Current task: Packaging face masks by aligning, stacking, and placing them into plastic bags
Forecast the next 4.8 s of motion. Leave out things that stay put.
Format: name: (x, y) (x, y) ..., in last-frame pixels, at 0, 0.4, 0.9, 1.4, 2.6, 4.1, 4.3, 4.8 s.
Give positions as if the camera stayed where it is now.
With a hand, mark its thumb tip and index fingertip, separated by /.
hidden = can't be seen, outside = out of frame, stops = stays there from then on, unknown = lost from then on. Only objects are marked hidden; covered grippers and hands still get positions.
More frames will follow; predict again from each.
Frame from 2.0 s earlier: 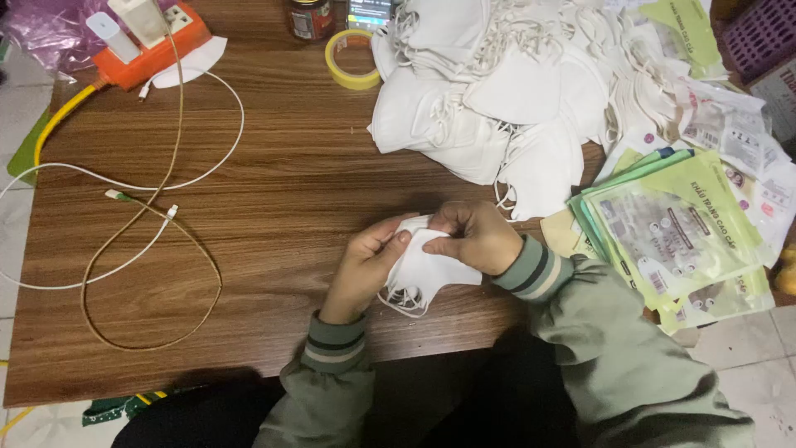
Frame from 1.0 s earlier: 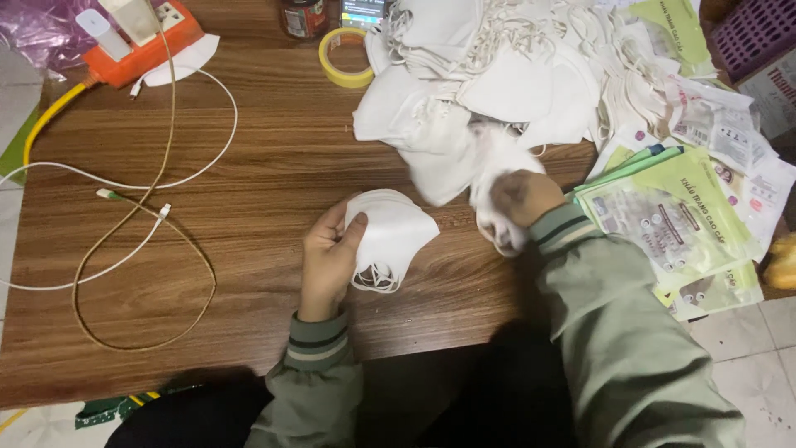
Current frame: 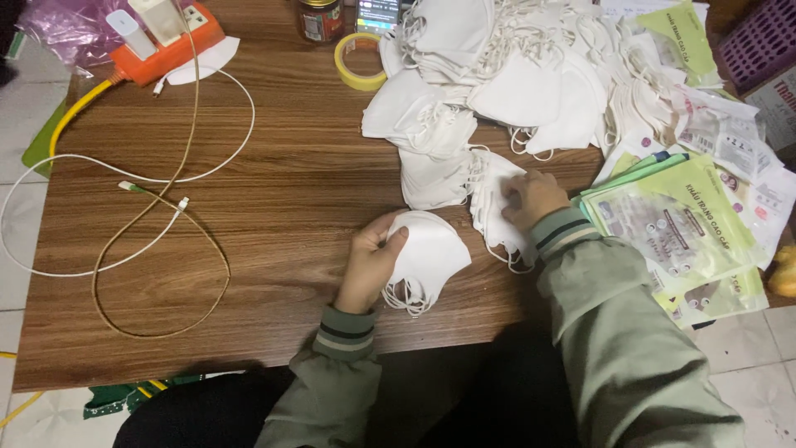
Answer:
stack of white face masks: (425, 256) (419, 249) (433, 257) (431, 248) (432, 250) (424, 246) (419, 243) (408, 239)
white folded face mask: (501, 203) (502, 227) (448, 259) hidden hidden hidden hidden hidden
white folded face mask: hidden hidden hidden hidden hidden (500, 201) (498, 201) (485, 214)
left hand: (407, 229)/(408, 213) (395, 221)/(392, 202) (413, 225)/(419, 209) (411, 230)/(410, 212) (408, 221)/(408, 199) (398, 222)/(394, 199) (395, 221)/(389, 198) (391, 217)/(386, 194)
right hand: (505, 211)/(509, 195) (500, 207)/(505, 189) (437, 236)/(443, 216) (451, 208)/(454, 199) (440, 250)/(446, 229) (507, 201)/(511, 180) (511, 199)/(515, 186) (491, 180)/(492, 178)

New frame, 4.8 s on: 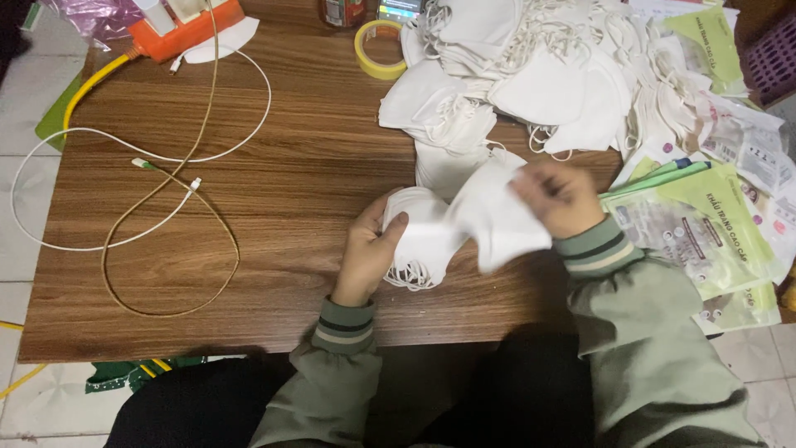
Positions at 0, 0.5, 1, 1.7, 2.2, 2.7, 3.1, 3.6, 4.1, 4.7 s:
stack of white face masks: (419, 236) (444, 251) (434, 240) (432, 240) (422, 238) (435, 241) (434, 239) (433, 243) (419, 238) (420, 242)
small bunch of white face masks: (501, 168) (501, 168) (501, 168) (501, 168) (501, 168) (501, 168) (501, 168) (516, 201) (535, 184) (439, 261)
white folded face mask: (500, 215) (456, 255) hidden hidden hidden hidden hidden hidden hidden hidden
white folded face mask: hidden hidden (507, 194) (509, 195) (470, 230) (443, 244) hidden hidden hidden hidden
left hand: (404, 213)/(400, 189) (428, 232)/(424, 199) (412, 222)/(406, 191) (409, 223)/(403, 192) (409, 215)/(402, 187) (425, 229)/(416, 190) (405, 220)/(406, 185) (414, 235)/(421, 213) (410, 227)/(414, 213) (406, 214)/(413, 207)
right hand: (509, 180)/(510, 178) (450, 227)/(452, 222) (511, 190)/(522, 167) (512, 201)/(526, 185) (468, 241)/(467, 210) (434, 249)/(441, 226) (490, 184)/(485, 182) (513, 200)/(529, 171) (549, 184)/(552, 168) (448, 240)/(442, 206)

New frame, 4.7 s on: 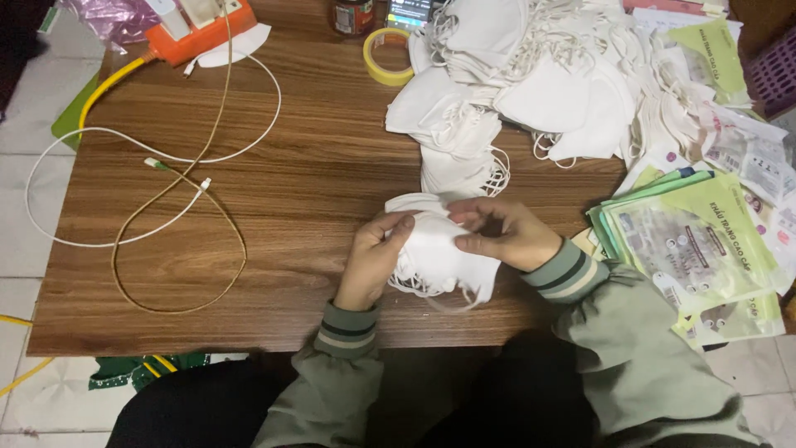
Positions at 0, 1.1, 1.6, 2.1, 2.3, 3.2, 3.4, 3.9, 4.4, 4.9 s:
stack of white face masks: (425, 246) (427, 256) (395, 233) (328, 207) (331, 211) (358, 211) (356, 210) (354, 212) (353, 213) (380, 229)
small bunch of white face masks: (450, 255) (431, 260) hidden hidden hidden hidden hidden hidden hidden hidden
bundle of folded white face masks: (459, 172) (459, 172) (459, 172) (459, 172) (459, 172) (459, 172) (467, 188) (460, 206) (497, 171) (500, 189)
bunch of white face masks: (437, 111) (437, 111) (437, 111) (429, 109) (425, 110) (566, 176) stops
left hand: (412, 218)/(419, 212) (399, 212)/(407, 227) (368, 202)/(366, 199) (285, 192)/(302, 181) (289, 194)/(305, 181) (316, 192)/(323, 192) (313, 192)/(319, 191) (313, 193)/(317, 192) (312, 196)/(318, 196) (346, 205)/(349, 205)
right hand: (453, 245)/(448, 211) (449, 242)/(451, 219) (455, 201)/(461, 195) (431, 139)/(426, 109) (452, 135)/(440, 104) (460, 192)/(465, 158) (446, 231)/(462, 201) (456, 265)/(449, 204) (500, 169)/(514, 140) (531, 177)/(532, 158)

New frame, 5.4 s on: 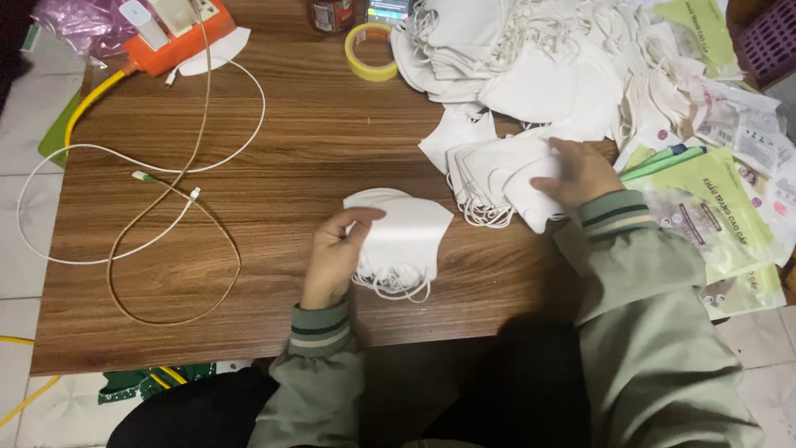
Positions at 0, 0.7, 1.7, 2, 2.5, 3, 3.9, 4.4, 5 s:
stack of white face masks: (400, 240) (415, 240) (415, 242) (419, 237) (418, 241) (420, 244) (424, 243) stops
white folded face mask: (535, 190) (519, 204) (425, 234) hidden hidden hidden hidden hidden hidden
white folded face mask: hidden hidden hidden (497, 179) (493, 178) (448, 228) (435, 237) (436, 237) hidden
white folded face mask: hidden hidden hidden hidden hidden hidden (495, 178) (506, 177) (444, 237)
left hand: (366, 217)/(377, 211) (400, 225)/(406, 214) (393, 223)/(392, 217) (390, 216)/(395, 206) (390, 215)/(400, 202) (396, 213)/(405, 196) (397, 217)/(406, 205) stops
right hand: (531, 184)/(553, 143) (537, 181)/(544, 169) (506, 185)/(522, 142) (512, 186)/(526, 155) (521, 157)/(527, 147) (466, 201)/(469, 195) (511, 185)/(527, 158) (515, 180)/(527, 164) (454, 237)/(459, 217)

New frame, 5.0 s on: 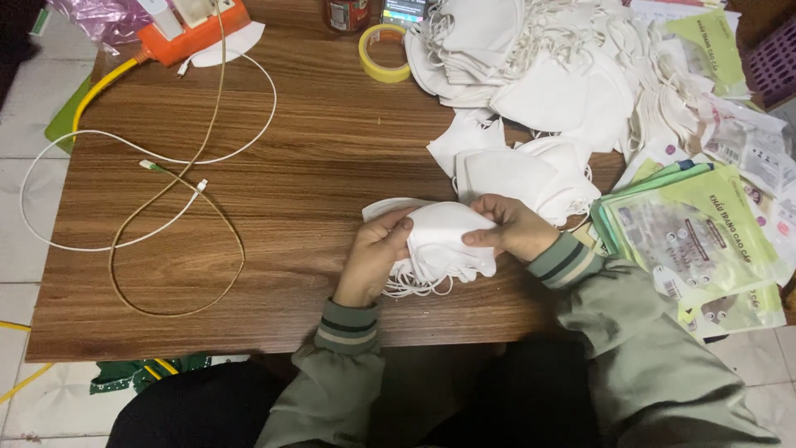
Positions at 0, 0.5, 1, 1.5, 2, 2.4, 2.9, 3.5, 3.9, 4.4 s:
white folded face mask: hidden hidden (501, 188) (515, 187) (476, 237) (460, 240) (461, 224) (459, 245) stops
right hand: (462, 239)/(466, 219) (505, 184)/(522, 152) (524, 181)/(533, 167) (543, 176)/(556, 153) (500, 209)/(496, 196) (478, 214)/(474, 202) (477, 197)/(477, 189) (468, 221)/(469, 215) (471, 199)/(470, 197) (507, 192)/(529, 143)

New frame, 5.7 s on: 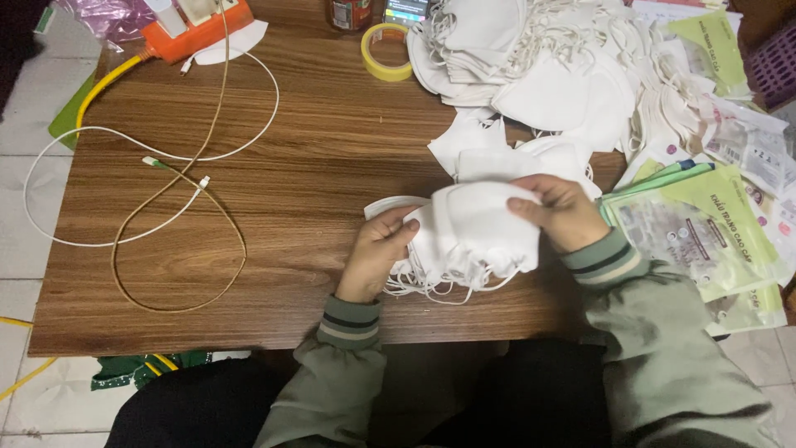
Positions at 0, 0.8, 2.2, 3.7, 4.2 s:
white folded face mask: (485, 225) (457, 235) (466, 232) (458, 248) hidden
white folded face mask: hidden hidden hidden (511, 167) (465, 241)
right hand: (509, 199)/(505, 188) (478, 210)/(481, 200) (481, 202)/(482, 199) (540, 155)/(543, 150) (481, 225)/(481, 221)

